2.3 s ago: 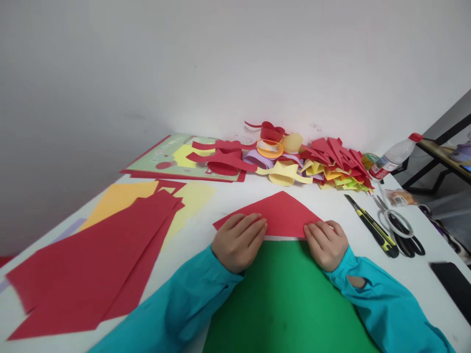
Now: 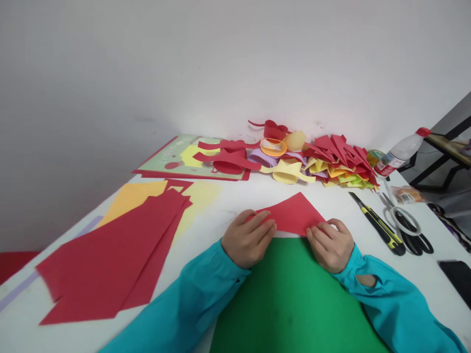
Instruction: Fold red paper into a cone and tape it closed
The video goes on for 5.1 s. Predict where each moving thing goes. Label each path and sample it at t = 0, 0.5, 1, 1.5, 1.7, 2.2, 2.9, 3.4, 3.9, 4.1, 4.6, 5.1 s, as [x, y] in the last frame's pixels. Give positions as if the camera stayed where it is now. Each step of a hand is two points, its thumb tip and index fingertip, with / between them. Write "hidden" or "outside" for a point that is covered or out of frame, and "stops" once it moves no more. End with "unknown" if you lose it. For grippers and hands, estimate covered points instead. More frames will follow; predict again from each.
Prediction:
red triangular paper sheet: [294, 214] [297, 210] [289, 217] [272, 208] [265, 205] [264, 202] [278, 204] [287, 202] [305, 203] [295, 204] [293, 209] [301, 204]
left hand: [274, 231]/[279, 231] [259, 218]/[267, 216] [291, 244]/[293, 241] [275, 229]/[278, 228] [268, 223]/[272, 224] [260, 223]/[266, 220] [275, 238]/[283, 236] [271, 228]/[275, 230] [292, 245]/[297, 243] [303, 243]/[301, 242] [296, 229]/[293, 238] [266, 209]/[277, 229]
right hand: [309, 236]/[305, 232] [315, 232]/[309, 228] [299, 246]/[292, 239] [313, 230]/[309, 225] [318, 226]/[312, 221] [329, 215]/[323, 214] [316, 221]/[313, 220] [330, 211]/[321, 217] [312, 221]/[312, 222] [307, 225]/[304, 232] [298, 233]/[301, 244] [302, 230]/[308, 239]

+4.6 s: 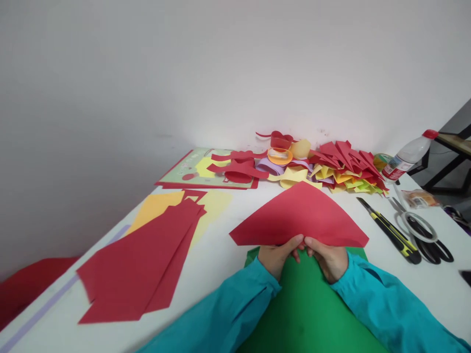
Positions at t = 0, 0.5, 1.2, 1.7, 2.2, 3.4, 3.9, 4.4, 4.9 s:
red triangular paper sheet: [300, 216] [308, 211] [314, 207] [308, 205] [313, 203] [310, 204] [297, 216] [280, 227] [276, 219]
left hand: [304, 235]/[301, 245] [275, 216]/[286, 236] [277, 219]/[279, 227] [265, 212]/[276, 227] [272, 218]/[278, 233] [253, 208]/[263, 234] [302, 242]/[294, 255] [311, 250]/[309, 264] [300, 237]/[295, 257]
right hand: [306, 239]/[310, 251] [310, 236]/[316, 246] [316, 231]/[320, 240] [321, 227]/[321, 231] [322, 226]/[322, 229] [322, 225]/[322, 228] [315, 235]/[316, 246] [305, 244]/[309, 264] [309, 235]/[311, 250]

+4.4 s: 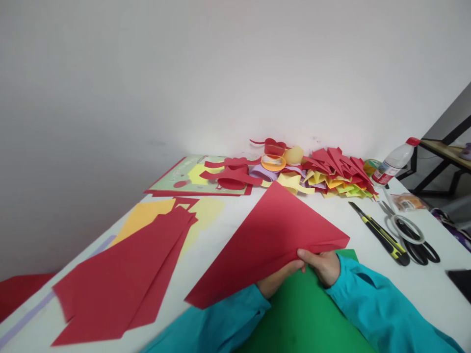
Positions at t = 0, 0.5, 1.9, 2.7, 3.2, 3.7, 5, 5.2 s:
red triangular paper sheet: [272, 233] [269, 225] [259, 226] [254, 225] [274, 233] [283, 223] [299, 223] [299, 224]
left hand: [303, 256]/[301, 270] [292, 243]/[287, 263] [289, 242]/[283, 262] [283, 238]/[280, 259] [299, 251]/[298, 274] [291, 240]/[284, 269] [278, 232]/[282, 263] [294, 248]/[279, 270]
right hand: [298, 250]/[302, 270] [302, 240]/[304, 256] [316, 224]/[307, 248] [321, 222]/[313, 238] [300, 252]/[300, 264] [298, 245]/[298, 262] [299, 246]/[304, 264] [301, 245]/[305, 262]

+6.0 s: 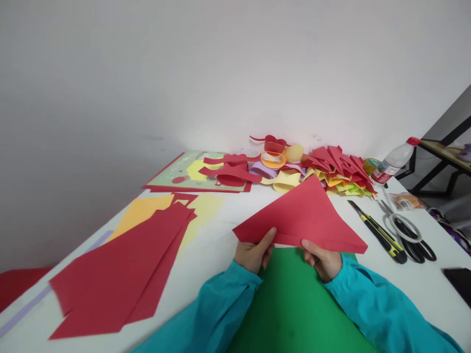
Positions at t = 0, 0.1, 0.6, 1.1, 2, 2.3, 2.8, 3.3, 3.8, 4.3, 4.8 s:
left hand: [276, 227]/[271, 249] [268, 221]/[271, 248] [267, 222]/[269, 246] [268, 222]/[269, 243] [268, 225]/[273, 241] [262, 224]/[266, 242] [257, 222]/[267, 240] [268, 225]/[269, 246] [280, 234]/[267, 264] [256, 218]/[271, 241] [284, 237]/[280, 256]

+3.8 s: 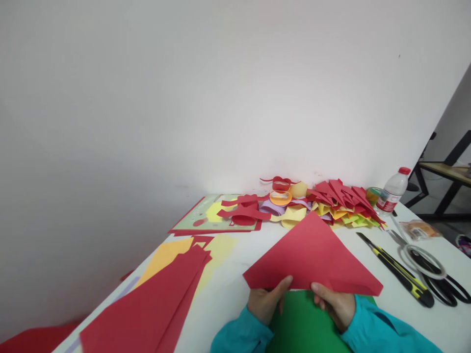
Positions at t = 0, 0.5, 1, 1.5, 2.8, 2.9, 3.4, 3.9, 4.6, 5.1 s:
red triangular paper sheet: [312, 257] [317, 255] [316, 258] [307, 262] [311, 255] [312, 253] [304, 261] [290, 258] [282, 255] [280, 254]
left hand: [290, 273]/[279, 308] [267, 257]/[282, 281] [294, 275]/[292, 298] [306, 292]/[300, 313] [261, 256]/[276, 281] [268, 262]/[280, 287] [302, 284]/[295, 312] [302, 282]/[296, 309] [292, 273]/[289, 301] [290, 272]/[287, 300]
right hand: [313, 281]/[317, 304] [315, 280]/[319, 298] [314, 282]/[318, 304] [309, 289]/[314, 310] [317, 272]/[318, 300] [317, 272]/[319, 299] [311, 283]/[316, 309] [314, 275]/[316, 303] [325, 259]/[318, 286] [326, 260]/[324, 276]

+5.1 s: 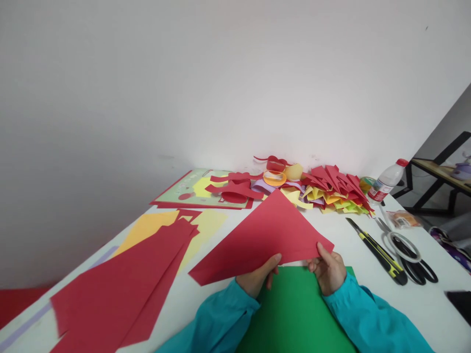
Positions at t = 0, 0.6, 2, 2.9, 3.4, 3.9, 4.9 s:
red triangular paper sheet: [271, 233] [273, 232] [299, 228] [289, 240] [288, 241] [291, 241] [291, 243]
left hand: [280, 250]/[275, 275] [282, 252]/[279, 275] [285, 265]/[292, 261] [286, 264]/[288, 265] [278, 263]/[283, 267] [272, 258]/[282, 258] [293, 288]/[291, 263]
right hand: [317, 242]/[312, 255] [310, 250]/[304, 265] [306, 251]/[306, 267] [302, 264]/[301, 255] [303, 257]/[302, 264] [301, 253]/[305, 257] [294, 275]/[296, 261]

